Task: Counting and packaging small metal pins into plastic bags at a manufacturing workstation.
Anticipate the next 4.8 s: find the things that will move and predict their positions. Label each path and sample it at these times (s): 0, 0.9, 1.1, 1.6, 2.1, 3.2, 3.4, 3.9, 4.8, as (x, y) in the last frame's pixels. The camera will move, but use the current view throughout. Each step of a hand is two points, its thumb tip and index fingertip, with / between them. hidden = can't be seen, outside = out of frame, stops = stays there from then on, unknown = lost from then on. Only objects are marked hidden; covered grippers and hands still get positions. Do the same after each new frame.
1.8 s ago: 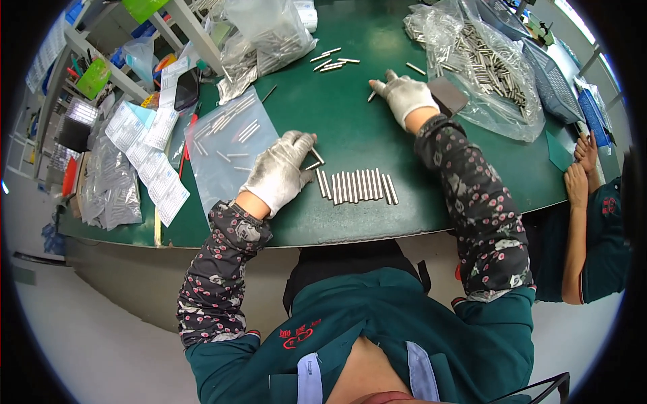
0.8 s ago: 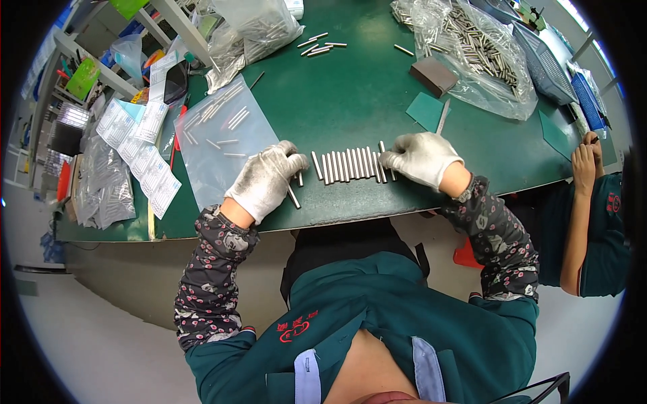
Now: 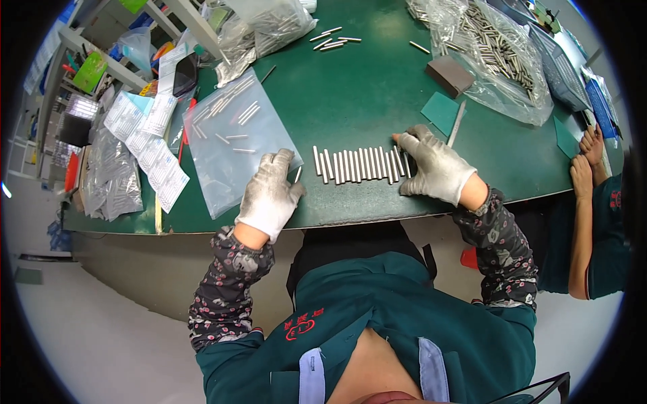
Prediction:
bunch of metal pins: (359, 165) (358, 161) (361, 166) (361, 166) (361, 166) (387, 162) (390, 162) (395, 163) (366, 165)
left hand: (298, 190)/(291, 159) (331, 187)/(329, 147) (331, 195)/(321, 153) (331, 193)/(325, 153) (331, 186)/(321, 150) (378, 185)/(376, 146) (380, 178)/(378, 149) (383, 145)/(377, 141) (328, 159)/(322, 133)
right hand: (406, 186)/(398, 137) (391, 182)/(386, 145) (398, 144)/(400, 105) (416, 51)/(413, 49) (420, 163)/(414, 156) (420, 178)/(416, 164) (420, 178)/(416, 164) (420, 179)/(415, 165) (419, 162)/(416, 145)

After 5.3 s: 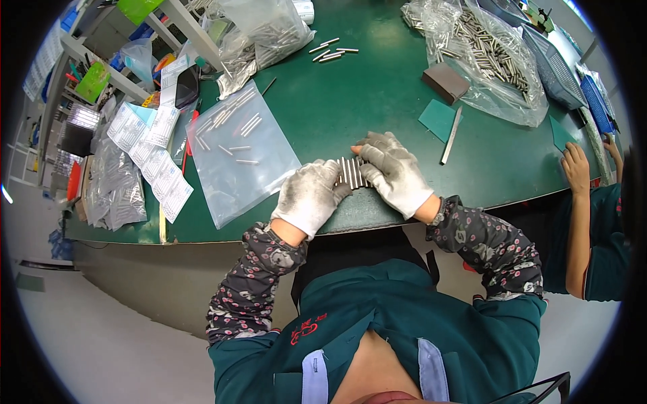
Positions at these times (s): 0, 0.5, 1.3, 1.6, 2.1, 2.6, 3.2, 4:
bunch of metal pins: (351, 173) (359, 177) (362, 235) (333, 165) (333, 122) (332, 131) (343, 131) (341, 130)
brown rectangular block: (445, 83) (445, 83) (445, 83) (445, 83) (445, 83) (445, 83) (445, 83) (377, 84)
left hand: (347, 188)/(336, 173) (342, 231)/(343, 219) (377, 235)/(383, 223) (346, 168)/(353, 160) (354, 132)/(349, 112) (356, 140)/(342, 111) (360, 148)/(347, 120) (358, 147)/(352, 117)
right hand: (364, 170)/(358, 150) (356, 185)/(355, 178) (355, 213)/(339, 215) (347, 216)/(342, 130) (336, 154)/(334, 96) (344, 155)/(334, 111) (370, 89)/(373, 85) (383, 110)/(377, 83)

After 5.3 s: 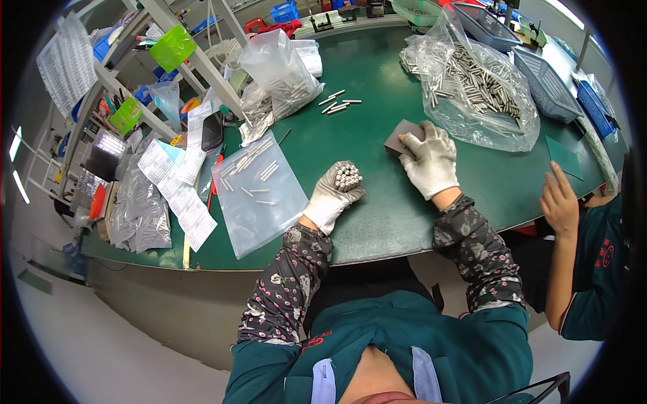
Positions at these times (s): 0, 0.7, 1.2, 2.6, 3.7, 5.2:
bunch of metal pins: (346, 176) (354, 188) (380, 182) (376, 180) hidden hidden
brown rectangular block: (406, 139) (401, 153) stops
left hand: (363, 193)/(356, 168) (373, 197)/(374, 179) (384, 204)/(386, 174) (388, 203)/(390, 178) (390, 174)/(389, 159) (369, 217)/(372, 188)
right hand: (397, 165)/(396, 146) (326, 166)/(338, 170) (353, 129)/(359, 138) (356, 148)/(357, 162) (363, 155)/(368, 163) (318, 214)/(339, 183)

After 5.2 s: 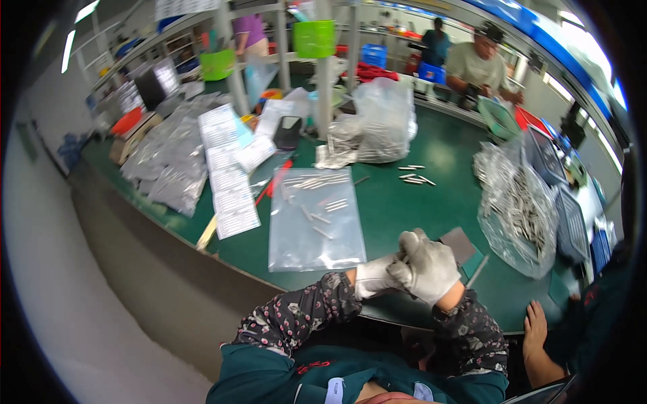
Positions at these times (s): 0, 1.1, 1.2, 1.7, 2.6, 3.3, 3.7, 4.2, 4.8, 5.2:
scissors: hidden hidden hidden hidden hidden hidden hidden hidden (189, 40) (384, 126)
left hand: (410, 286)/(420, 263) (222, 191)/(215, 185) (223, 191)/(216, 185) (226, 194)/(220, 184) (225, 195)/(218, 185) (226, 193)/(220, 183) (224, 190)/(217, 185) (227, 194)/(221, 183) (225, 194)/(217, 185) (213, 193)/(206, 184)
right hand: (379, 269)/(401, 249) (223, 82)/(218, 79) (218, 79)/(212, 74) (209, 60)/(213, 52) (203, 62)/(214, 57) (208, 52)/(212, 39) (214, 58)/(219, 46) (218, 55)/(225, 48) (183, 18)/(183, 17) (402, 94)/(398, 99)

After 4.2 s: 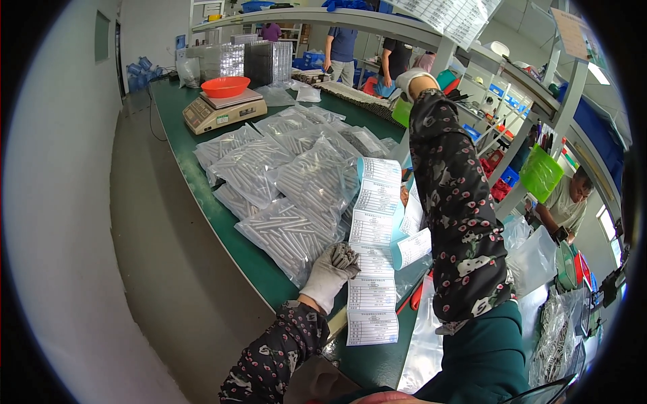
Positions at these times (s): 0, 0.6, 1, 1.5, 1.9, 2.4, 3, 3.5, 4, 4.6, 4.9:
bunch of metal pins: (343, 258) (337, 258) (322, 245) (299, 219) (471, 353) (482, 381) (472, 378) stops
scissors: hidden (412, 59) (541, 288) outside hidden hidden hidden hidden hidden hidden hidden
left hand: (357, 269)/(352, 251) (355, 270)/(349, 253) (334, 255)/(330, 240) (306, 226)/(305, 221) (467, 371)/(478, 349) (474, 390)/(487, 373) (464, 388)/(477, 370) (459, 388)/(474, 368) (468, 395)/(493, 357) (469, 393)/(491, 348) (469, 390)/(492, 350)
right hand: (396, 87)/(402, 83) (448, 36)/(440, 32) (568, 275)/(561, 274) (531, 400)/(530, 398) outside (485, 388)/(492, 378) (475, 386)/(481, 378) (473, 384)/(479, 376) (466, 393)/(475, 380) (472, 386)/(477, 375) (471, 386)/(475, 375)

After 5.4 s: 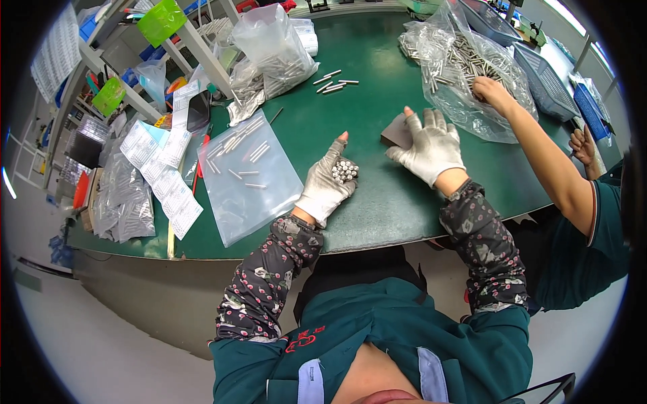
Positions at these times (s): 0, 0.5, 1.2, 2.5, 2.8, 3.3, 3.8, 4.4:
brown rectangular block: (400, 132) (377, 146) (404, 130) (413, 142) (413, 142) (377, 146) (390, 128) (357, 164)
left hand: (355, 185)/(345, 133) (356, 183)/(344, 131) (354, 185)/(342, 130) (353, 170)/(333, 135) (358, 187)/(350, 149) (355, 187)/(352, 157) (354, 191)/(354, 160) (352, 191)/(353, 157)
right hand: (400, 145)/(409, 114) (383, 163)/(381, 142) (396, 149)/(397, 130) (345, 158)/(347, 156) (358, 141)/(362, 135) (372, 178)/(371, 135) (378, 157)/(373, 124) (364, 176)/(351, 141)

